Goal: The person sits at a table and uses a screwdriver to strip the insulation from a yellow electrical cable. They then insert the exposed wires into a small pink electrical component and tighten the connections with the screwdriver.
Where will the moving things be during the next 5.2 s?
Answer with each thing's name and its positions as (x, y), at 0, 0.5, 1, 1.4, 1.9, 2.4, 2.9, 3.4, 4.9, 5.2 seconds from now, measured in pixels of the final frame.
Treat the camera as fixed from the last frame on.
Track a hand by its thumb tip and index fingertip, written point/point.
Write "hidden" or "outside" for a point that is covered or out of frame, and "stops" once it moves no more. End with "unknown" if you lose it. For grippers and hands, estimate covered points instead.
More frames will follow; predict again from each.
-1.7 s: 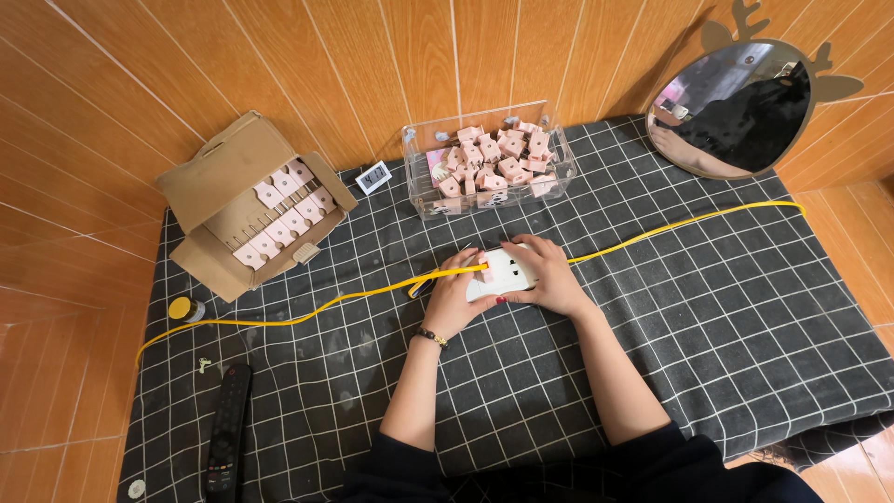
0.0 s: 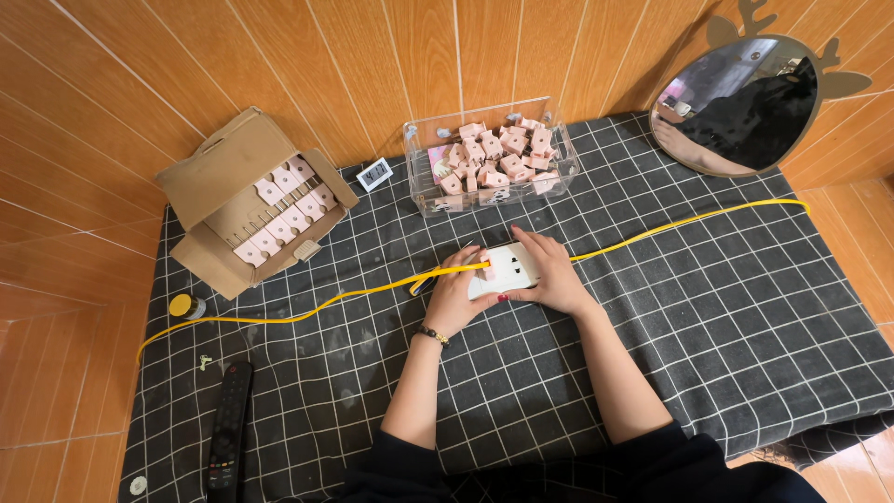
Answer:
white power strip: (503, 271) (503, 271) (502, 271) (526, 236) (619, 218) stops
pink electrical plug: (487, 268) (488, 268) (481, 266) (460, 257) (476, 248) (492, 250) (502, 255) (530, 241) stops
yellow electrical cable: (316, 309) (316, 309) (315, 307) (302, 295) (310, 297) (317, 301) (323, 309) (342, 313) stops
yellow-handled screwdriver: (422, 281) (422, 281) (422, 281) (422, 281) (422, 281) (422, 281) (422, 281) (441, 265) (474, 258) (470, 259)
left hand: (500, 297)/(484, 248) (499, 292)/(476, 238) (494, 273)/(484, 243) (458, 261)/(453, 244) (471, 264)/(464, 241) (474, 261)/(480, 249) (494, 272)/(514, 276) (435, 286)/(433, 265) (465, 266)/(473, 258) (465, 271)/(471, 249)
right hand: (500, 303)/(514, 227) (500, 302)/(517, 223) (497, 304)/(511, 226) (514, 263)/(551, 212) (594, 228)/(655, 220) (522, 243)/(515, 237) (507, 251)/(501, 247) (542, 233)/(524, 223) (526, 242)/(526, 228) (528, 243)/(529, 227)

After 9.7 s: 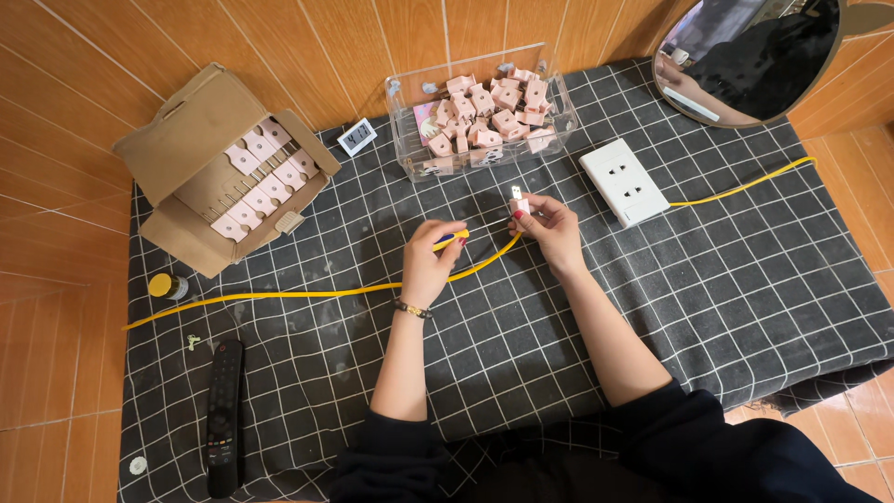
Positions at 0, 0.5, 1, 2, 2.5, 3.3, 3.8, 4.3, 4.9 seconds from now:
pink electrical plug: (520, 207) (521, 207) (538, 214) (542, 198) stops
yellow-handled screwdriver: (461, 236) (463, 236) (459, 229) (487, 264) (487, 268) (471, 238) (471, 238) (467, 237) (468, 247)
left hand: (460, 239)/(464, 223) (458, 231)/(463, 228) (453, 232)/(461, 218) (489, 267)/(490, 251) (489, 270)/(491, 256) (470, 241)/(476, 229) (465, 242)/(478, 232) (463, 235)/(468, 227) (470, 241)/(467, 259)
right hand: (512, 211)/(518, 194) (514, 209)/(519, 194) (523, 204)/(528, 200) (564, 195)/(570, 154) (527, 207)/(530, 199) (535, 205)/(531, 196) (530, 208)/(532, 200) (524, 209)/(527, 203) (516, 219)/(517, 212)

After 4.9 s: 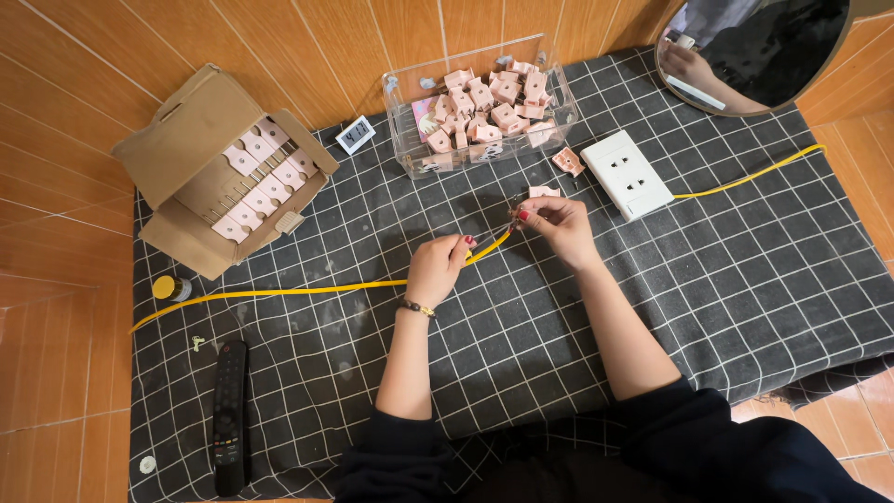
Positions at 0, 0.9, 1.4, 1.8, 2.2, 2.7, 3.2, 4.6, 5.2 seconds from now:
yellow-handled screwdriver: (469, 243) (470, 257) (470, 259) (443, 222) (462, 236) (462, 236) (465, 234) (478, 255) (472, 250)
left hand: (471, 237)/(468, 255) (483, 259)/(477, 250) (484, 261)/(480, 250) (438, 240)/(442, 208) (463, 244)/(466, 225) (462, 240)/(467, 227) (462, 240)/(467, 215) (478, 262)/(478, 249) (468, 255)/(468, 242)
right hand: (517, 213)/(519, 206) (528, 196)/(530, 191) (525, 203)/(515, 196) (535, 203)/(527, 197) (531, 201)/(525, 197) (527, 204)/(523, 200) (524, 202)/(524, 199) (524, 200)/(519, 207) (538, 188)/(532, 192)

